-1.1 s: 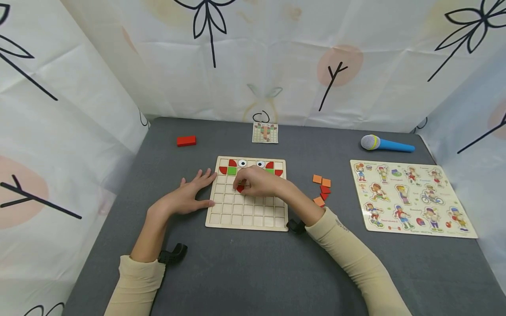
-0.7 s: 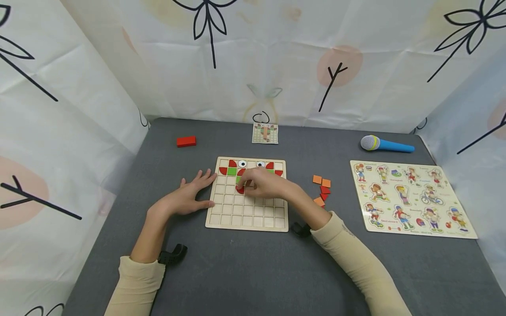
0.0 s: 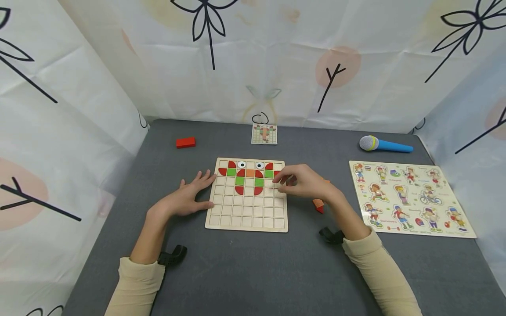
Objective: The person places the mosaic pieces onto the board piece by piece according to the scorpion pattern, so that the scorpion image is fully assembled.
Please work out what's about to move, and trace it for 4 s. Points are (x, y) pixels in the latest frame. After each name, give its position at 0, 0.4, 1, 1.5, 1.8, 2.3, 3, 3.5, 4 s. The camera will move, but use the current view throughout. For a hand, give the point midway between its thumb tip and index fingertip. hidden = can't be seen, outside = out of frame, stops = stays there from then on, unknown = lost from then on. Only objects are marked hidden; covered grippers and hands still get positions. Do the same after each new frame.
orange square mosaic piece: hidden hidden (315, 179) (299, 179) (281, 180) (258, 182) (249, 182) stops
right hand: (276, 188) (301, 184) (314, 180) (297, 180) (280, 183) (256, 183) (246, 182) (258, 183) (297, 184)

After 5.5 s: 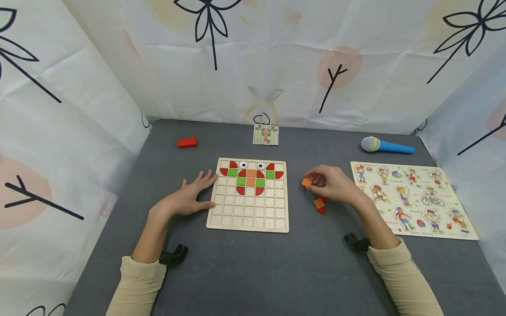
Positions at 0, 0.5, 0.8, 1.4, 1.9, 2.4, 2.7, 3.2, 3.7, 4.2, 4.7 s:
orange square mosaic piece: (307, 183) (274, 188) (258, 188) (250, 190) stops
right hand: (306, 184) (272, 190) (255, 191) (248, 192) (259, 195) (289, 199) (302, 203) (315, 210) (320, 205) (322, 205) (312, 202)

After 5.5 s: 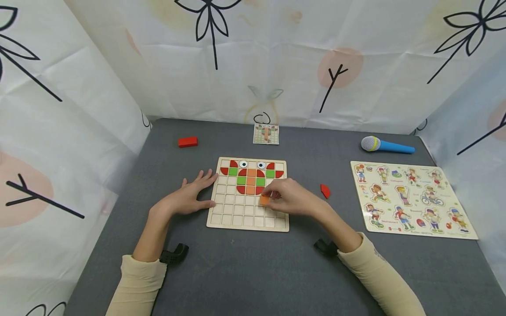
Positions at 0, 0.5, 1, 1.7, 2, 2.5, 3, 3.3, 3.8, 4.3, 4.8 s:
orange square mosaic piece: (265, 201) (251, 200) stops
red quarter-circle mosaic piece: (325, 189) (325, 189) (325, 189) (325, 189) (324, 188) (321, 185) (296, 194) (278, 202) (254, 210) (249, 211) (250, 209)
right hand: (262, 203) (251, 202) (257, 200) (311, 189) (320, 189) (318, 189) (293, 195) (276, 203) (251, 211) (245, 215) (246, 214)

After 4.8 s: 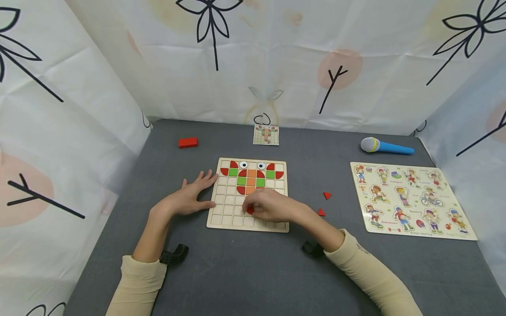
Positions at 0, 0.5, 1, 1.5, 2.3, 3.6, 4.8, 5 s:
red triangle mosaic piece: (327, 195) (327, 195) (327, 194) (327, 193) (297, 200) (259, 212) stops
right hand: (246, 215) (266, 208) (302, 202) (324, 197) (294, 204) (260, 216) (317, 217) (317, 216)

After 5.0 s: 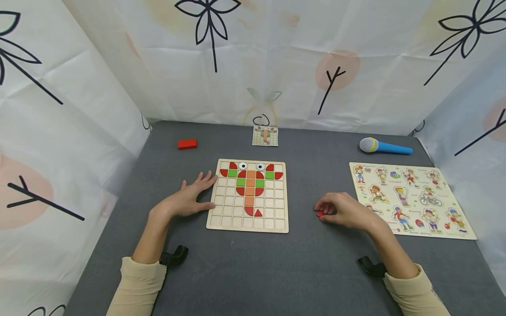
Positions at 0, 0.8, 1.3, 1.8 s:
red triangle mosaic piece: (319, 214) (291, 216) (264, 222) hidden
right hand: (316, 217) (289, 221) (261, 229) unknown

